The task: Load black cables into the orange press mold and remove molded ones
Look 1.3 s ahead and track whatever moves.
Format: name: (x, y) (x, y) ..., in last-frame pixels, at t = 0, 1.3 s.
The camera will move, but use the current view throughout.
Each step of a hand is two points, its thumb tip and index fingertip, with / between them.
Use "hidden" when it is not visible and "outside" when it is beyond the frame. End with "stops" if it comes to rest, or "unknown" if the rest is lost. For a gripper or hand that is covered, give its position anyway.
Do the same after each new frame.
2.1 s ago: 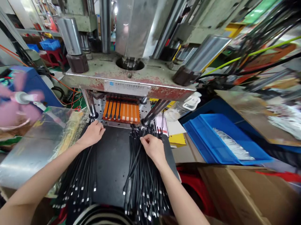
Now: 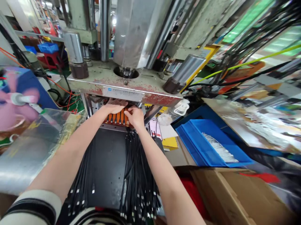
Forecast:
right hand: (126, 112)/(129, 111) (110, 148)/(107, 144)

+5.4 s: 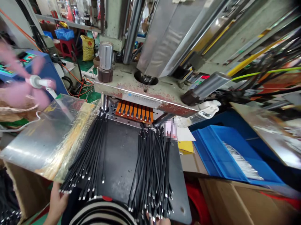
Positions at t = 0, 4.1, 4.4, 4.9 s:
left hand: (69, 187)/(66, 178) outside outside unknown

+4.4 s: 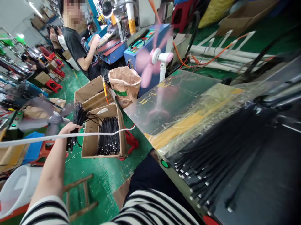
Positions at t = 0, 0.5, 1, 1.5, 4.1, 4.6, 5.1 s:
large bundle of black cables: (76, 125) (66, 138) (115, 164) (267, 127) hidden hidden hidden
left hand: (82, 128)/(79, 128) (73, 145)/(69, 144) (104, 224)/(105, 201) (275, 146)/(258, 129) outside unknown

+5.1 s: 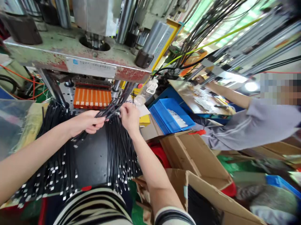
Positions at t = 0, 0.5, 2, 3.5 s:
small bunch of molded black cables: (101, 117) outside outside outside
left hand: (108, 120)/(105, 121) outside/(1, 127) outside (87, 108)/(84, 114)
right hand: (124, 105)/(122, 110) (147, 136)/(146, 138) (128, 134)/(130, 137) (85, 116)/(82, 126)

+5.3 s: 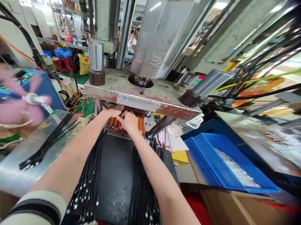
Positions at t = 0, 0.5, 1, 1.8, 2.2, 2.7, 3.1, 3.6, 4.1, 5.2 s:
black cable with metal plug: (118, 123) (122, 117) stops
black cable with metal plug: hidden hidden (133, 170) (146, 109) (129, 119) (122, 123) (126, 119) stops
black cable with metal plug: hidden hidden (141, 172) (129, 124) (129, 119) (126, 124) (129, 120) stops
black cable with metal plug: hidden hidden hidden hidden hidden hidden hidden (128, 153) hidden (144, 127)
black cable with metal plug: hidden hidden hidden hidden hidden hidden hidden (155, 175) (158, 156) (145, 126)
right hand: (118, 118)/(122, 118) (143, 153)/(145, 159) (135, 146)/(134, 149) (126, 116)/(126, 120) (126, 117)/(125, 113) (126, 117)/(127, 118) (144, 152)/(148, 158) (139, 156)/(139, 155) (133, 154)/(130, 154) (135, 118)/(135, 115)

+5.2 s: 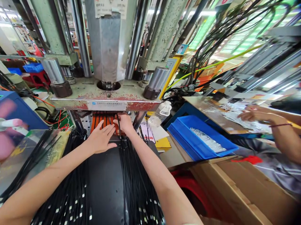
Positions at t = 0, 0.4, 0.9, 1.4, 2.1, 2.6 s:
black cable with metal plug: (119, 127) (116, 126) (109, 128) (109, 128) (109, 128) hidden
black cable with metal plug: hidden hidden hidden hidden (100, 152) (123, 139)
black cable with metal plug: hidden hidden hidden hidden (120, 170) (123, 147)
left hand: (117, 145)/(116, 130) (115, 124)/(115, 119) (114, 123)/(114, 119) (79, 132)/(75, 132) (110, 144)/(112, 148) (130, 124)/(122, 133)
right hand: (114, 120)/(114, 118) (117, 117)/(117, 116) (121, 127)/(123, 128) (130, 153)/(132, 157) (116, 153)/(113, 154) (116, 153)/(116, 154)

